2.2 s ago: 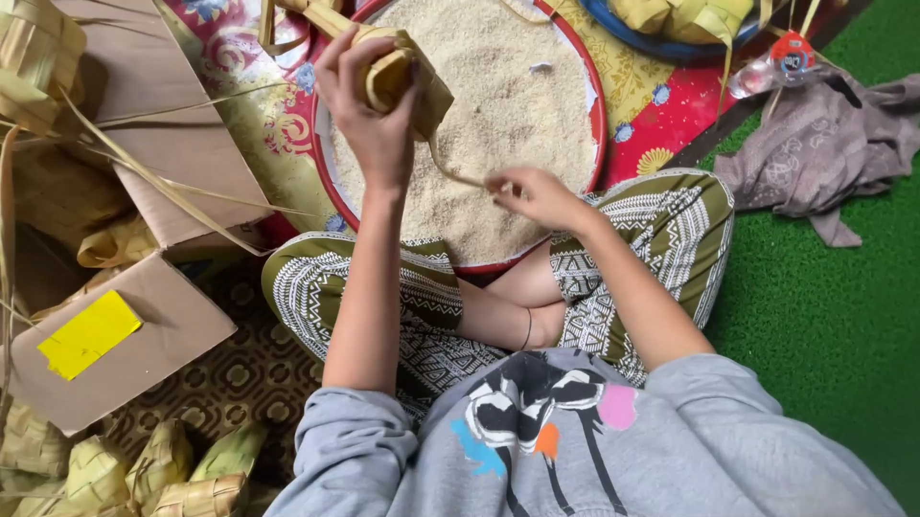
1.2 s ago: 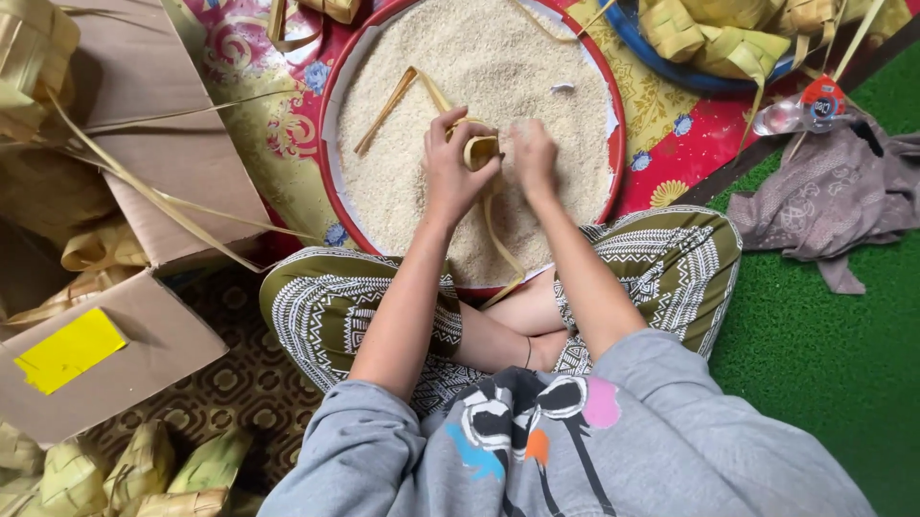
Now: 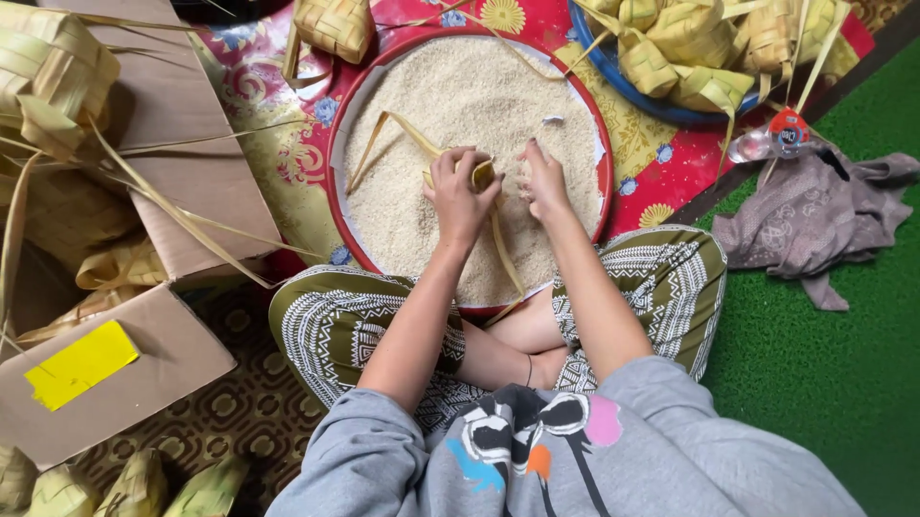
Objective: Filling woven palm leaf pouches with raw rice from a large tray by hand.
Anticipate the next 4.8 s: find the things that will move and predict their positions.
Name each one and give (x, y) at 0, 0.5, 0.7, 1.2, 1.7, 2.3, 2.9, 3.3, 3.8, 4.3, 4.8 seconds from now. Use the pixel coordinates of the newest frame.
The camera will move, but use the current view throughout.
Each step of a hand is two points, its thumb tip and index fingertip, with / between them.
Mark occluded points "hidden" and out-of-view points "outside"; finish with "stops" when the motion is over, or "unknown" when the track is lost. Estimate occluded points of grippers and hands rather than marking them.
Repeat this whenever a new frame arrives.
right hand: (532, 138)/(520, 160) (513, 140)/(526, 152) (508, 191)/(523, 170) (535, 118)/(523, 147) (509, 182)/(522, 154) (544, 133)/(532, 157) (537, 164)/(556, 152) (532, 144)/(522, 161) (521, 151)/(529, 156) (516, 180)/(514, 190) (507, 125)/(525, 146)

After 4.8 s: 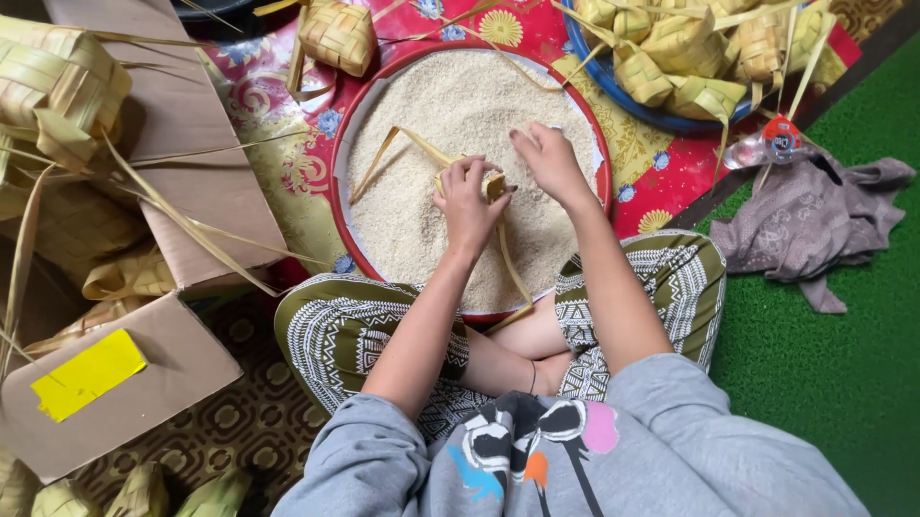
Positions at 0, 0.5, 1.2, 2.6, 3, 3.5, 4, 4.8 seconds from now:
left hand: (511, 193)/(496, 173) (509, 189)/(494, 171) (505, 185)/(481, 148) (508, 191)/(497, 175) stops
right hand: (506, 136)/(524, 156) (524, 172)/(525, 181) (507, 191)/(498, 191) (516, 191)/(531, 193) (509, 187)/(509, 194) (528, 120)/(515, 147) (506, 191)/(503, 182) (533, 123)/(526, 149)

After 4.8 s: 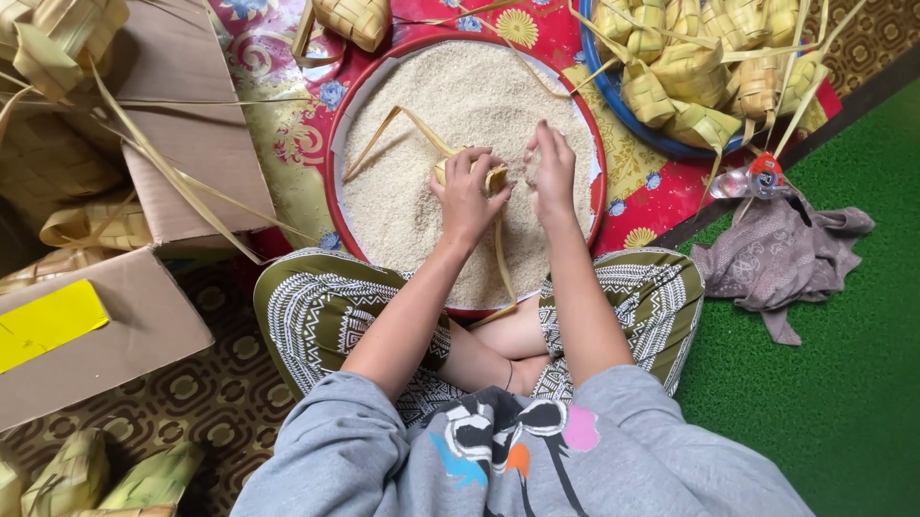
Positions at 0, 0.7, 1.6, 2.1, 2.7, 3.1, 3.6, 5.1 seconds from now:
left hand: (508, 189)/(500, 168) (512, 189)/(503, 168) (510, 187)/(503, 167) (509, 183)/(503, 163) (511, 188)/(502, 164) (507, 184)/(500, 161) (510, 182)/(502, 162) (509, 170)/(495, 156)
right hand: (543, 122)/(532, 148) (524, 189)/(521, 189) (520, 130)/(514, 130) (543, 148)/(530, 167) (551, 111)/(537, 138) (500, 176)/(503, 177) (536, 148)/(522, 169) (492, 213)/(494, 168)

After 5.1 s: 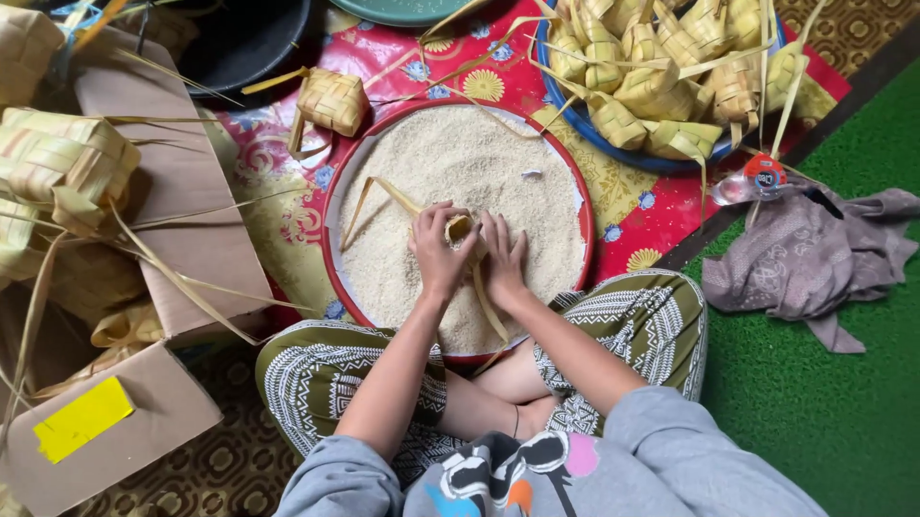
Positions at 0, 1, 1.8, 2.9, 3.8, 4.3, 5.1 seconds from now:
right hand: (479, 265)/(474, 223) (464, 173)/(469, 200) (488, 227)/(495, 224) (490, 235)/(494, 215) (482, 167)/(486, 189) (490, 257)/(500, 232) (461, 171)/(461, 187)

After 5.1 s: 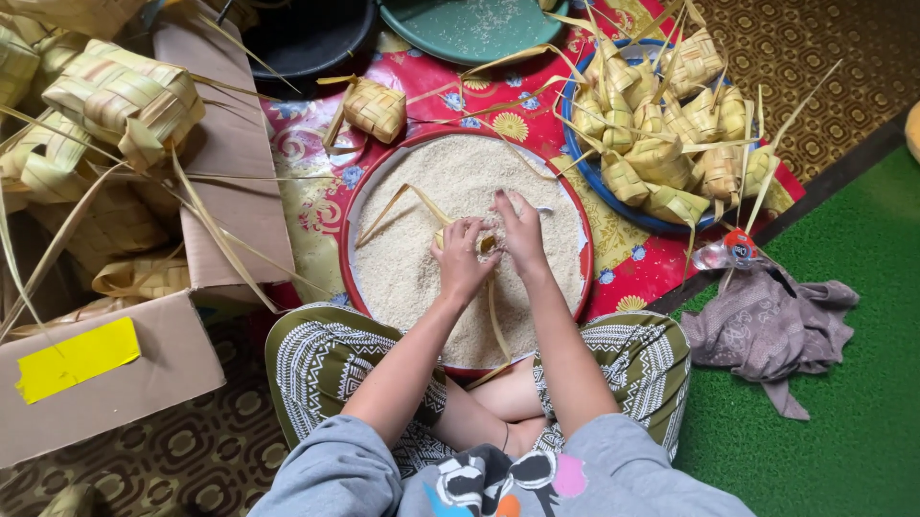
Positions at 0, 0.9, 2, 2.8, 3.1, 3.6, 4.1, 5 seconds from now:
right hand: (496, 189)/(491, 205) (531, 231)/(523, 235) (493, 280)/(499, 260) (503, 187)/(496, 218) (512, 224)/(520, 219) (511, 249)/(510, 248) (503, 187)/(499, 211) (502, 275)/(502, 277)

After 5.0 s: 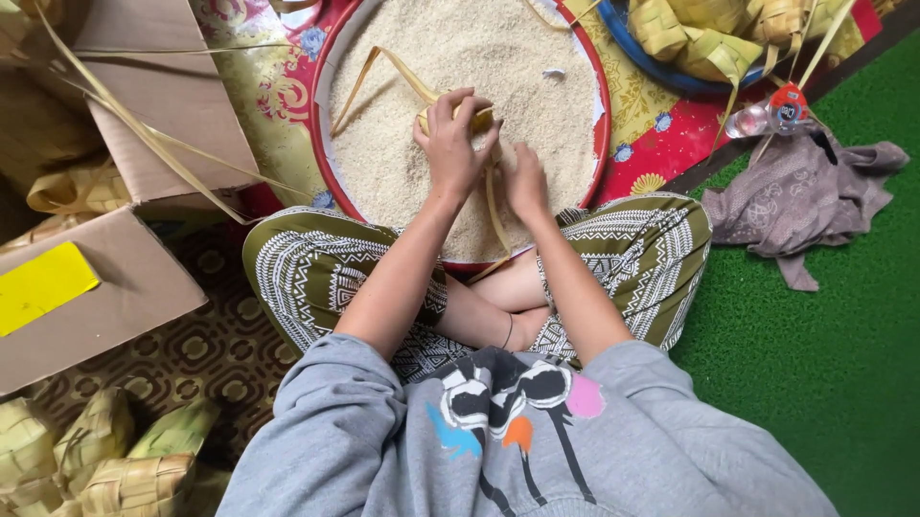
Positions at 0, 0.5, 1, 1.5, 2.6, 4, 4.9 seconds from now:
right hand: (501, 155)/(502, 158) (507, 50)/(503, 80) (520, 117)/(518, 102) (522, 168)/(526, 148) (524, 124)/(529, 102) (537, 31)/(531, 54) (531, 103)/(518, 116)

